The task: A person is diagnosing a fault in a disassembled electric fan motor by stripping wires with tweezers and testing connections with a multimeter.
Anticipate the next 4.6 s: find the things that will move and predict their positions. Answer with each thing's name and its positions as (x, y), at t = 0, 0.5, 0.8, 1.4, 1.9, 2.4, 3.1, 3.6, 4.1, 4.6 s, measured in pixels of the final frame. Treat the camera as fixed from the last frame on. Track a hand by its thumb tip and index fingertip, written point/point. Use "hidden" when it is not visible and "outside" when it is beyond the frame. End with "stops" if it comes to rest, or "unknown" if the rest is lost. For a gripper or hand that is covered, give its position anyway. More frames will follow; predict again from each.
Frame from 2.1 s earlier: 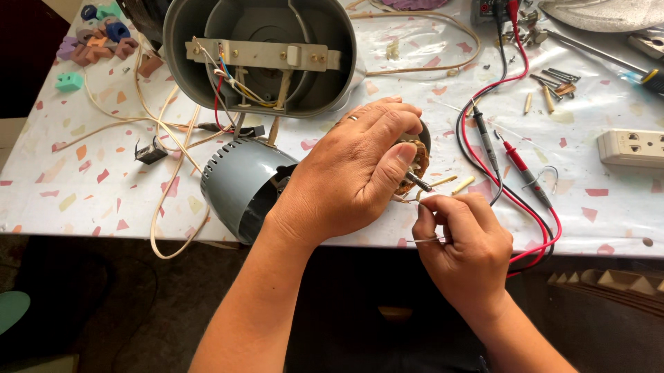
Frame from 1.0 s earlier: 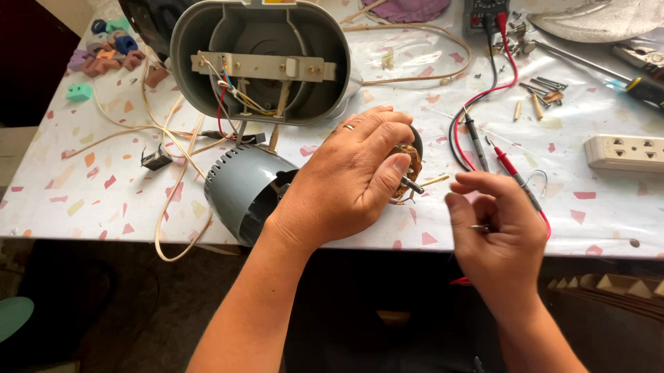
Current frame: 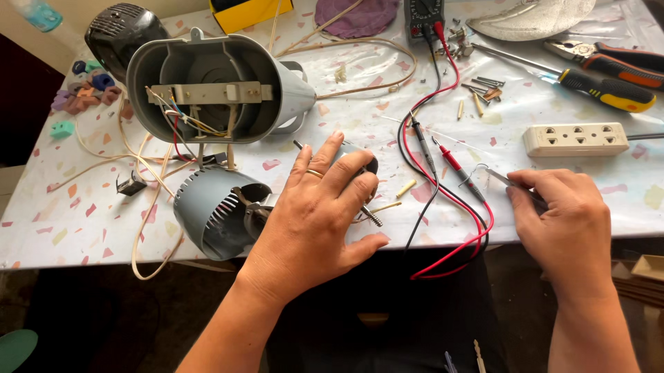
fan motor with copper windings: (351, 174) (350, 180) (338, 188) stops
red multimeter probe: (460, 171) (460, 171) (460, 171) (460, 171) (460, 171) (460, 171) (480, 138) (441, 143) (499, 135) (494, 132)
black multimeter probe: (424, 147) (424, 147) (424, 147) (424, 147) (424, 147) (424, 147) (424, 147) (428, 138) (492, 93) (482, 138)
left hand: (382, 245)/(372, 189) (373, 256)/(381, 187) (362, 266)/(377, 190) (305, 349)/(303, 343) (335, 328)/(334, 325) (361, 322)/(353, 289) (377, 335)/(382, 320) (390, 335)/(396, 320) (435, 310)/(442, 294) (491, 202)/(473, 137)
right hand: (518, 189)/(515, 177) (516, 187)/(520, 174) (529, 182)/(532, 171) (539, 183)/(540, 185) (555, 179)/(545, 184) (580, 181)/(584, 163) (475, 126)/(466, 118) (430, 160)/(444, 143) (481, 108)/(479, 104) (482, 95)/(464, 80)

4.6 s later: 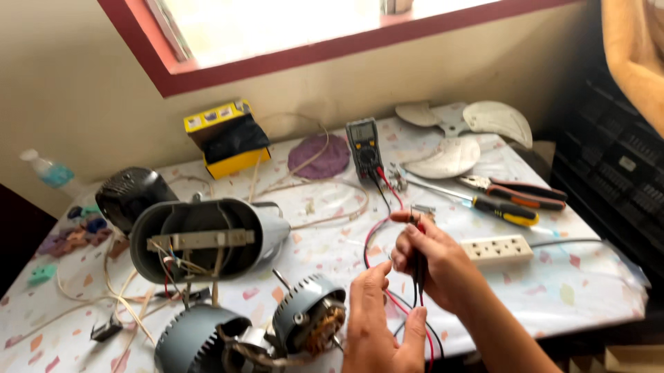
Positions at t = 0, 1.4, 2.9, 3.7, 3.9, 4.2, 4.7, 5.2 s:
red multimeter probe: (422, 254) hidden (473, 341) outside outside outside outside (340, 309)
black multimeter probe: (415, 259) hidden (440, 359) outside outside outside outside outside
right hand: (405, 230)/(392, 219) (369, 154)/(375, 159) (490, 319)/(459, 303) outside outside outside outside (325, 318)/(314, 303)

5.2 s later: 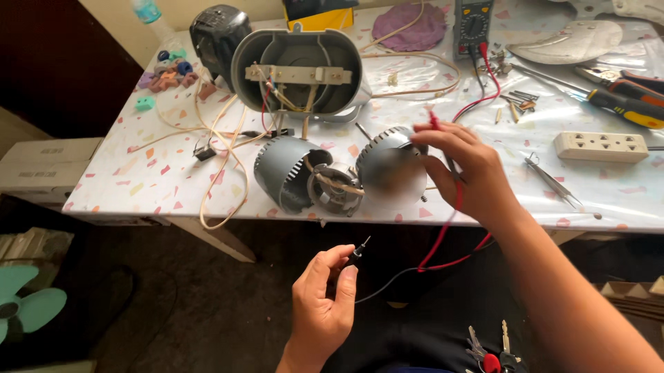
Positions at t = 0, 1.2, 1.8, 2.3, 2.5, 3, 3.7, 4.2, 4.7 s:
fan motor with copper windings: (390, 162) (393, 136) (395, 134) (397, 132) (394, 135) (390, 142) (403, 148) stops
red multimeter probe: (444, 148) (479, 107) (498, 183) (497, 188) (504, 176) (493, 163) (438, 220) (486, 201) (480, 187)
black multimeter probe: (353, 258) hidden (386, 175) (388, 171) (388, 174) (382, 185) (388, 190) (386, 198) (389, 199)
left hand: (350, 270)/(352, 250) (389, 172)/(386, 167) (385, 185)/(381, 170) (385, 183)/(382, 170) (383, 189)/(379, 177) (373, 198)/(376, 190) (379, 202)/(383, 193) (377, 207)/(381, 201) (380, 209)/(382, 204)
right hand: (426, 154)/(420, 137) (474, 99)/(464, 96) (478, 175)/(480, 160) (473, 180)/(479, 166) (482, 166)/(485, 158) (473, 160)/(472, 155) (423, 214)/(413, 197) (455, 198)/(459, 188) (450, 191)/(456, 187)

